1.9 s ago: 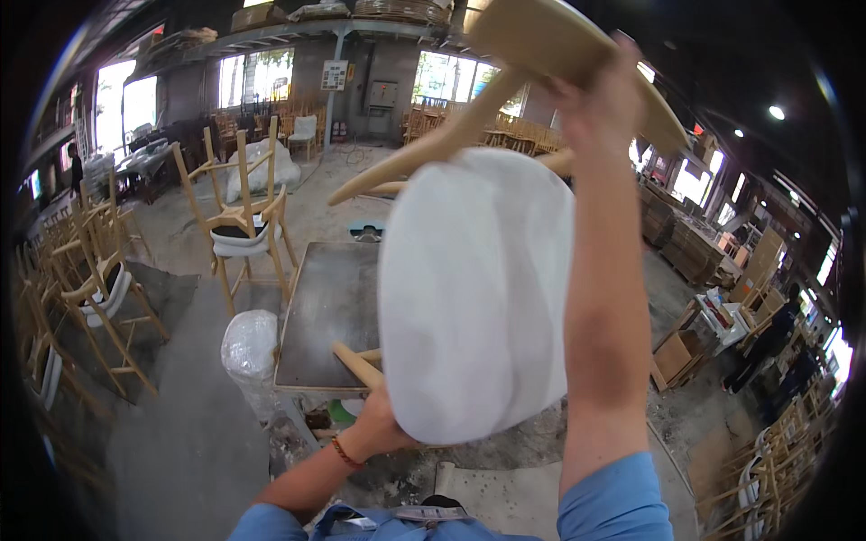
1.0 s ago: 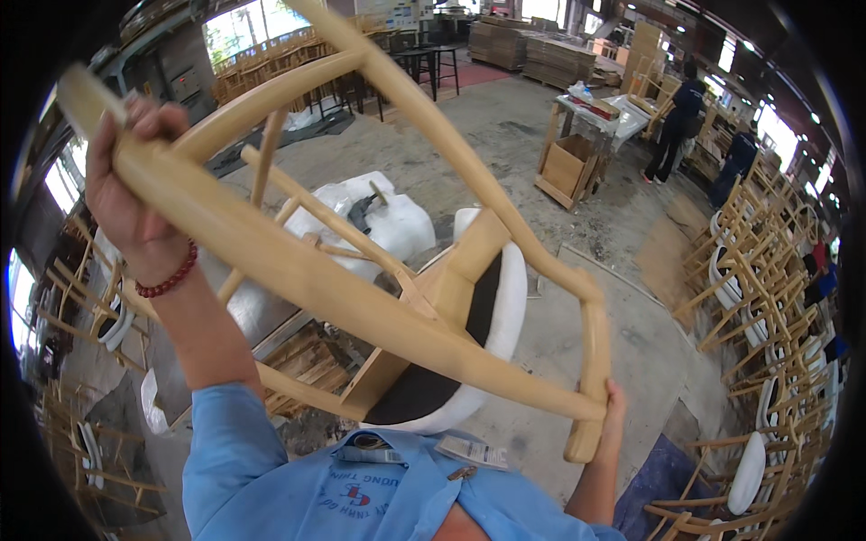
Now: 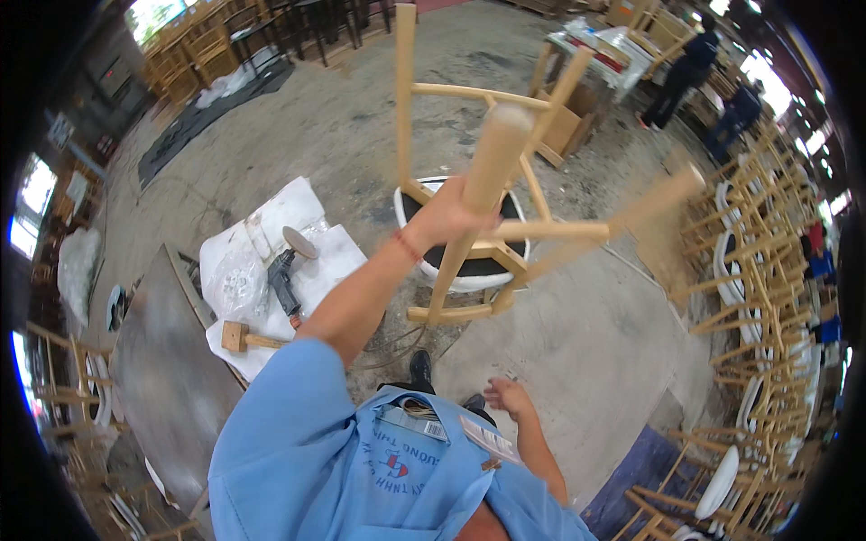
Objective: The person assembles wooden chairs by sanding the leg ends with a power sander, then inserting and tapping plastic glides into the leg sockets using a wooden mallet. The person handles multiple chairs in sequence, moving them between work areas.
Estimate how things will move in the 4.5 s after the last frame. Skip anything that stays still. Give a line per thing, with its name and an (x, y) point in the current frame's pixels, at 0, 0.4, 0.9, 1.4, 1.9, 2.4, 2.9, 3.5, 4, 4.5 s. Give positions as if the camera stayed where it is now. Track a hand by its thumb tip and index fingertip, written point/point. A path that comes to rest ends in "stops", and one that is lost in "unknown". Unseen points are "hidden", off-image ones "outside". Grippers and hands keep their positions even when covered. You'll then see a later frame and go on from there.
wooden chair with white seat: (480, 223) (453, 227) (445, 213) stops
power disc sander: (287, 270) (287, 270) (284, 275) (257, 211) (489, 110) (611, 230) (360, 249) (372, 303) (402, 277) (424, 245)
left hand: (501, 218)/(499, 203) (413, 295)/(402, 274) (301, 310)/(287, 306) (262, 277)/(253, 242) (486, 355)/(474, 259) (444, 284)/(431, 240) (447, 294)/(434, 243) (437, 288)/(422, 252) (446, 289)/(431, 254) (445, 290)/(429, 254)
right hand: (493, 380)/(488, 380) (528, 355)/(525, 355) (508, 393)/(508, 393) (294, 319)/(296, 241) (442, 168)/(521, 71) (657, 305)/(681, 181) (336, 267)/(393, 193) (406, 356)/(442, 251) (427, 313)/(451, 202) (444, 268)/(464, 172)

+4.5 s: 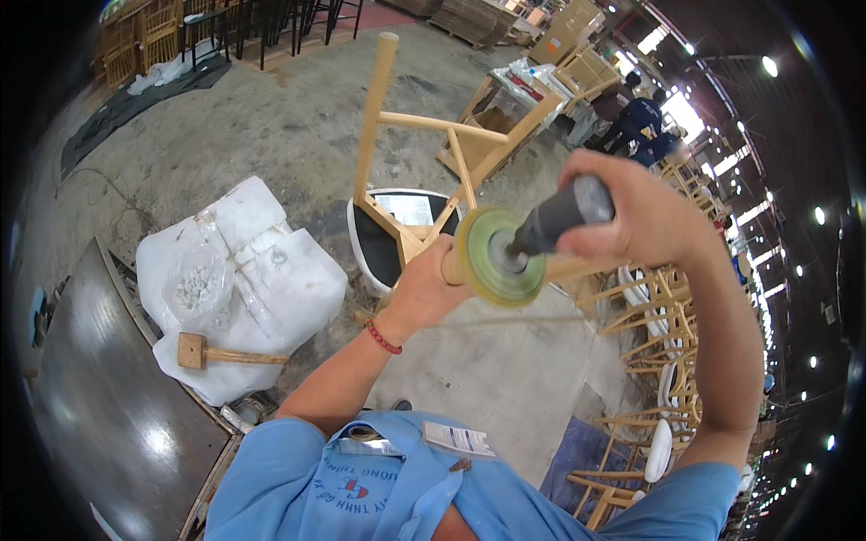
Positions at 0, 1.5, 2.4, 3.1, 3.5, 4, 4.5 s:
wooden chair with white seat: (422, 233) (496, 221) (445, 193) (440, 188) stops
power disc sander: (544, 233) (686, 221) (605, 88) (603, 96) (603, 92) (603, 99) (594, 92)
left hand: (483, 279)/(466, 251) (614, 270)/(606, 249) (539, 117)/(527, 107) (547, 119)/(538, 110) stops
right hand: (579, 244)/(576, 192) (693, 222)/(694, 207) (606, 80)/(606, 78) (604, 87)/(604, 87) (596, 79)/(598, 81) (601, 89)/(601, 93) (596, 85)/(595, 85)

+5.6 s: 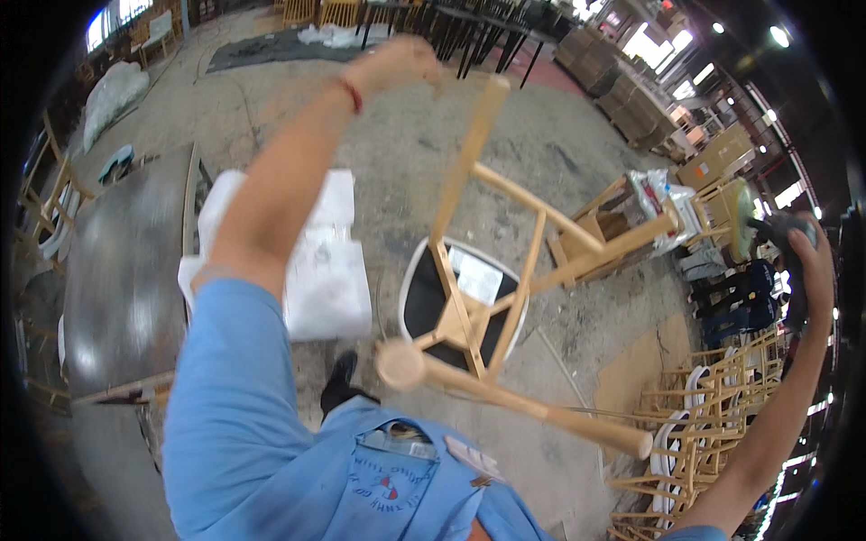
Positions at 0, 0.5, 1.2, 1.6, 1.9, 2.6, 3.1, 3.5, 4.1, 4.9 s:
power disc sander: (777, 237) (536, 36) (540, 53) (557, 65) (554, 74) (542, 65) (538, 63) (583, 81) (756, 522) (462, 538)
left hand: (436, 64)/(429, 58) (508, 121)/(503, 109) (503, 120)/(498, 110) (504, 124)/(499, 112) (498, 121)/(495, 110) (500, 124)/(499, 113) (497, 123)/(495, 112) (498, 125)/(496, 109) (349, 194)/(352, 188) (184, 334)/(186, 330)
right hand: (788, 221)/(786, 211) (527, 9)/(546, 18) (534, 29)/(550, 44) (552, 40)/(567, 54) (553, 55)/(568, 64) (543, 47)/(566, 46) (532, 43)/(554, 46) (574, 57)/(592, 58) unknown

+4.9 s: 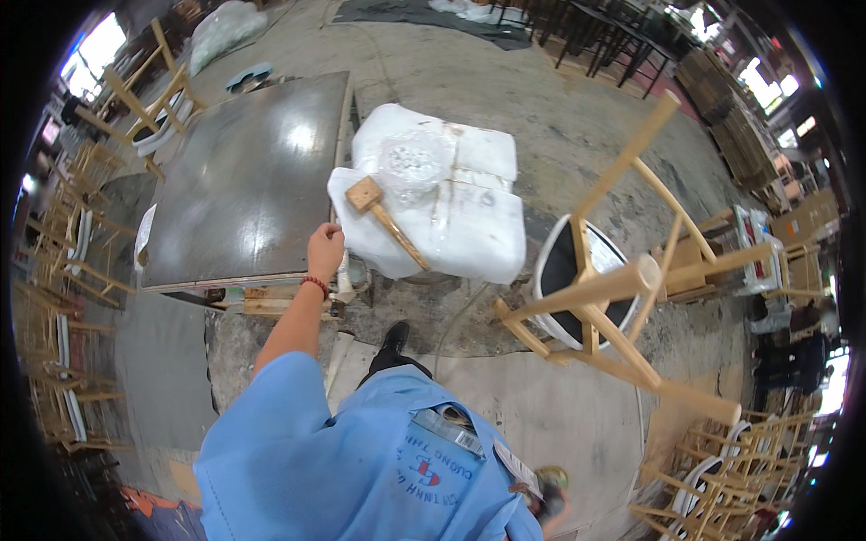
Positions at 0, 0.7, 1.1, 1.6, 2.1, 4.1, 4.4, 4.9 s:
power disc sander: (548, 494) (475, 180) (469, 175) (466, 166) stops
small whitish applicator bottle: (344, 279) (347, 276) (351, 275) (435, 248) (712, 278) (751, 447) (744, 443) (838, 300)
left hand: (340, 230)/(340, 229) (355, 297)/(332, 297) (357, 294)/(346, 298) (411, 275)/(416, 270) (620, 311)/(637, 272) (619, 304)/(622, 272) (617, 311)/(627, 285) (615, 321)/(628, 294)
right hand: (557, 467)/(551, 459) (476, 157)/(496, 168) (473, 185)/(489, 180) (432, 283)/(423, 246) (688, 273)/(705, 259) (736, 443)/(741, 439) (742, 438)/(743, 439) (830, 281)/(832, 286)

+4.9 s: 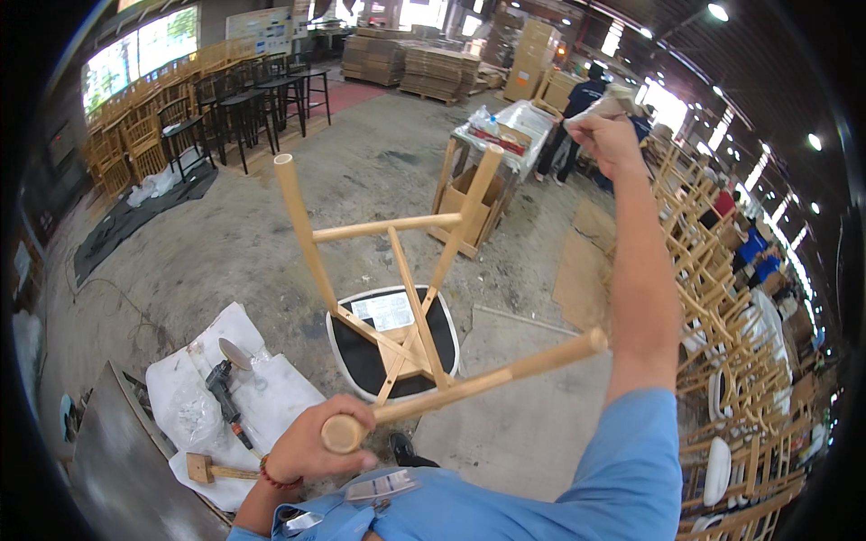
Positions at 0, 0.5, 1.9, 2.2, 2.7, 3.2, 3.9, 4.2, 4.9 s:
small whitish applicator bottle: (601, 110) (510, 117) (460, 106) (266, 133) (278, 128) (290, 134) (297, 130) (263, 171) (254, 528)
left hand: (373, 463)/(366, 426) (354, 456)/(363, 463) (357, 476)/(371, 453) (369, 463)/(373, 454) (373, 454)/(375, 454) (376, 447)/(376, 450) (352, 442)/(368, 438) (285, 393)/(325, 389) (276, 519)/(275, 528)
right hand: (573, 114)/(580, 112) (493, 128)/(514, 125) (437, 113)/(452, 109) (264, 149)/(277, 135) (271, 143)/(284, 129) (281, 139)/(295, 123) (295, 153)/(304, 139) (273, 196)/(266, 182) (266, 342)/(234, 343)

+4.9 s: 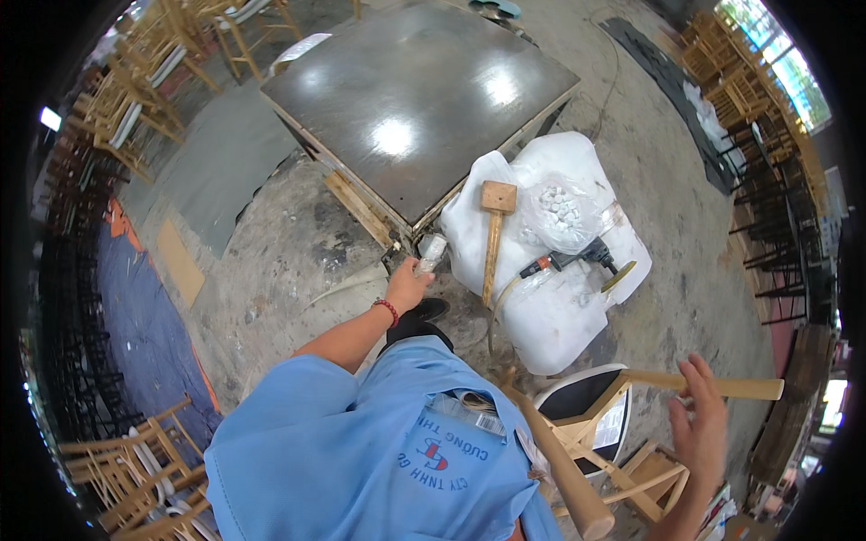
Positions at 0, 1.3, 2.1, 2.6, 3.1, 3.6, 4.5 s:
small whitish applicator bottle: (432, 253) (439, 231) hidden hidden hidden hidden hidden
wooden mallet: (495, 227) (548, 337) (431, 436) (419, 463) (399, 522) outside outside
white plastic glide: hidden hidden hidden (567, 180) (520, 289) (409, 538) outside
left hand: (436, 276)/(421, 265) (560, 228)/(573, 228) (565, 230)/(574, 223) (597, 167)/(589, 182) (555, 291)/(553, 291) outside outside
right hand: (674, 406)/(683, 365) (516, 378)/(511, 374) (407, 443)/(390, 438) (395, 468)/(380, 459) (366, 508)/(358, 506) outside outside

